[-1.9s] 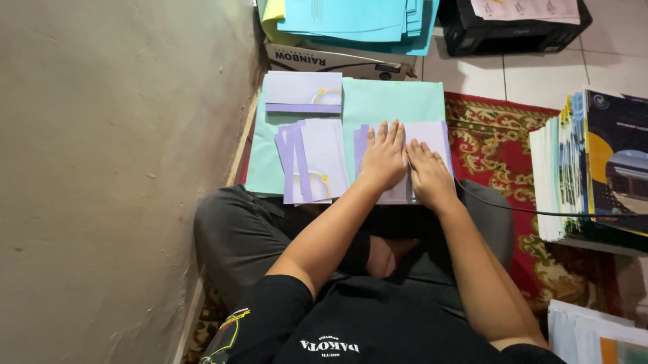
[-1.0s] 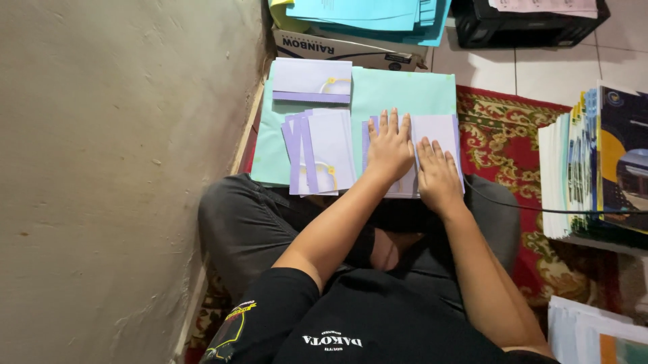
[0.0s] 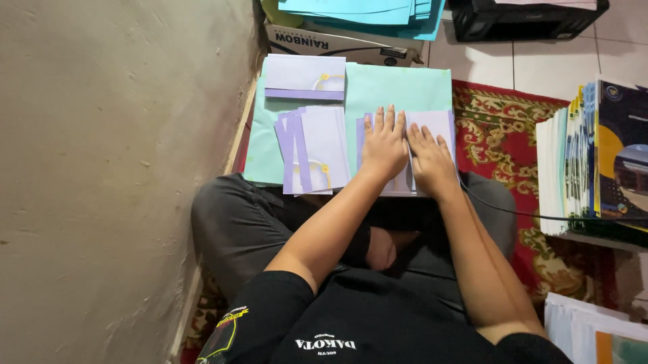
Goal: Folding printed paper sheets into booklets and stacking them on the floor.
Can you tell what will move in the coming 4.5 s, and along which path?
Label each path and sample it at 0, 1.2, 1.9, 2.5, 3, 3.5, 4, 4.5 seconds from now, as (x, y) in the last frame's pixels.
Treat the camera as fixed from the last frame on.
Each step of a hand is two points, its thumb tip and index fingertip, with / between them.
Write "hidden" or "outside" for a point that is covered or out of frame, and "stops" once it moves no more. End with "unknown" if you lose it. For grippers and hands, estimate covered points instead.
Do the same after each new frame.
left hand: (403, 141)/(402, 114) (410, 138)/(411, 115) (403, 138)/(401, 115) (407, 139)/(403, 114) (413, 146)/(412, 122) (409, 152)/(407, 127) (412, 139)/(412, 113) (405, 137)/(402, 111)
right hand: (419, 159)/(408, 129) (419, 178)/(417, 152) (417, 185)/(410, 155) (419, 169)/(419, 145) (420, 169)/(419, 144) (416, 137)/(412, 117) (420, 165)/(416, 139) (420, 184)/(412, 154)

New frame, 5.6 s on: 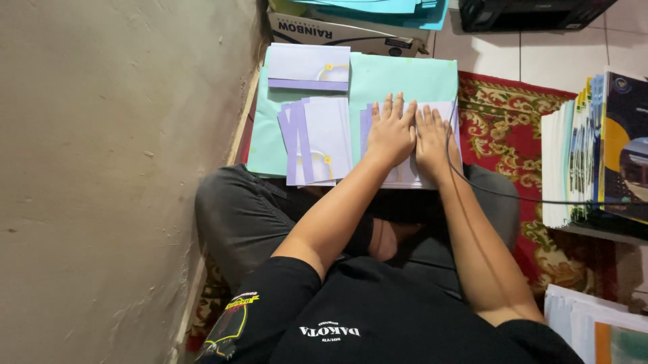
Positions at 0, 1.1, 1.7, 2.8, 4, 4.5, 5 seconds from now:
lavender printed paper sheet: (393, 145) (395, 143) (356, 130) (326, 135) stops
lavender printed paper sheet: hidden hidden (413, 142) (419, 141) (398, 142) stops
left hand: (412, 128)/(414, 104) (419, 169)/(427, 145) (367, 163)/(390, 144) (414, 160)/(419, 134) (415, 138)/(418, 117) (412, 135)/(413, 110) (411, 138)/(412, 110)
right hand: (417, 134)/(417, 111) (431, 148)/(431, 125) (427, 149)/(456, 121) (456, 146)/(464, 136) (432, 162)/(418, 145) (425, 153)/(416, 125) (421, 133)/(417, 105)

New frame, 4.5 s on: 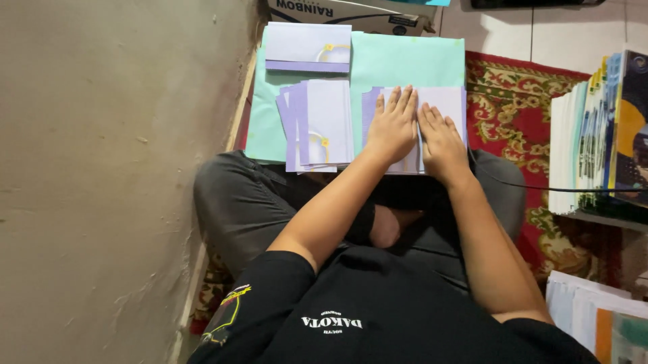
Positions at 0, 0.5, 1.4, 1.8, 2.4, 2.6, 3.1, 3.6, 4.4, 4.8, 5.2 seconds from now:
lavender printed paper sheet: (397, 129) (397, 130) (400, 130) (397, 131) (396, 129) (397, 131) (397, 130) (398, 130) (324, 119) stops
left hand: (413, 121)/(416, 94) (413, 124)/(414, 95) (419, 110)/(423, 86) (417, 135)/(414, 108) (414, 134)/(413, 106) (414, 134)/(413, 105) (415, 135)/(414, 106) (418, 145)/(425, 118) (339, 152)/(355, 131) (415, 146)/(408, 121) (419, 157)/(425, 130)
right hand: (427, 139)/(419, 110) (423, 118)/(419, 89) (429, 152)/(428, 124) (424, 119)/(422, 93) (425, 138)/(415, 107) (425, 130)/(415, 100) (424, 125)/(415, 100) (432, 165)/(428, 135) (423, 155)/(430, 147) (443, 147)/(466, 127) (451, 139)/(470, 125)

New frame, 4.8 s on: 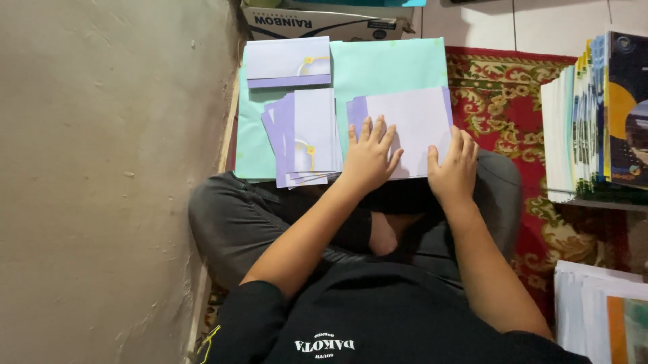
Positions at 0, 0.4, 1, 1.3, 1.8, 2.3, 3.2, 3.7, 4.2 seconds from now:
lavender printed paper sheet: (405, 133) (407, 135) (393, 130) (385, 138) stops
left hand: (404, 152)/(394, 127) (409, 162)/(412, 134) (386, 152)/(384, 115) (402, 145)/(399, 114) (403, 134)/(402, 106) (400, 132)/(397, 104) (408, 124)/(408, 95) (402, 119)/(397, 92) (401, 122)/(399, 94)
right hand: (433, 149)/(453, 128) (440, 140)/(458, 124) (405, 149)/(402, 138) (410, 156)/(405, 144) (418, 154)/(407, 126) (414, 128)/(406, 99) (420, 167)/(414, 137) (414, 148)/(407, 121) (411, 127)/(406, 98)

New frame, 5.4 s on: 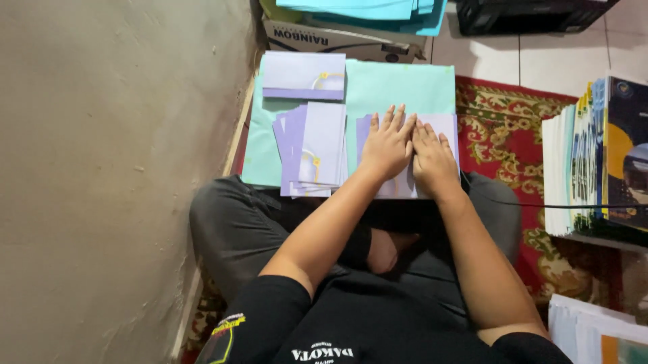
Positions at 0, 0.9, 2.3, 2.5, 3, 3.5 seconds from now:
lavender printed paper sheet: (392, 155) (390, 154) (312, 148) stops
lavender printed paper sheet: hidden hidden (411, 153) (411, 153) (414, 151) (399, 148)
left hand: (409, 142)/(414, 116) (409, 172)/(410, 147) (363, 175)/(351, 161) (403, 172)/(404, 153) (415, 167)/(412, 139) (391, 144)/(384, 118)
right hand: (417, 153)/(412, 126) (416, 146)/(412, 120) (432, 139)/(434, 124) (438, 152)/(444, 132) (444, 162)/(464, 144) (413, 167)/(409, 151)

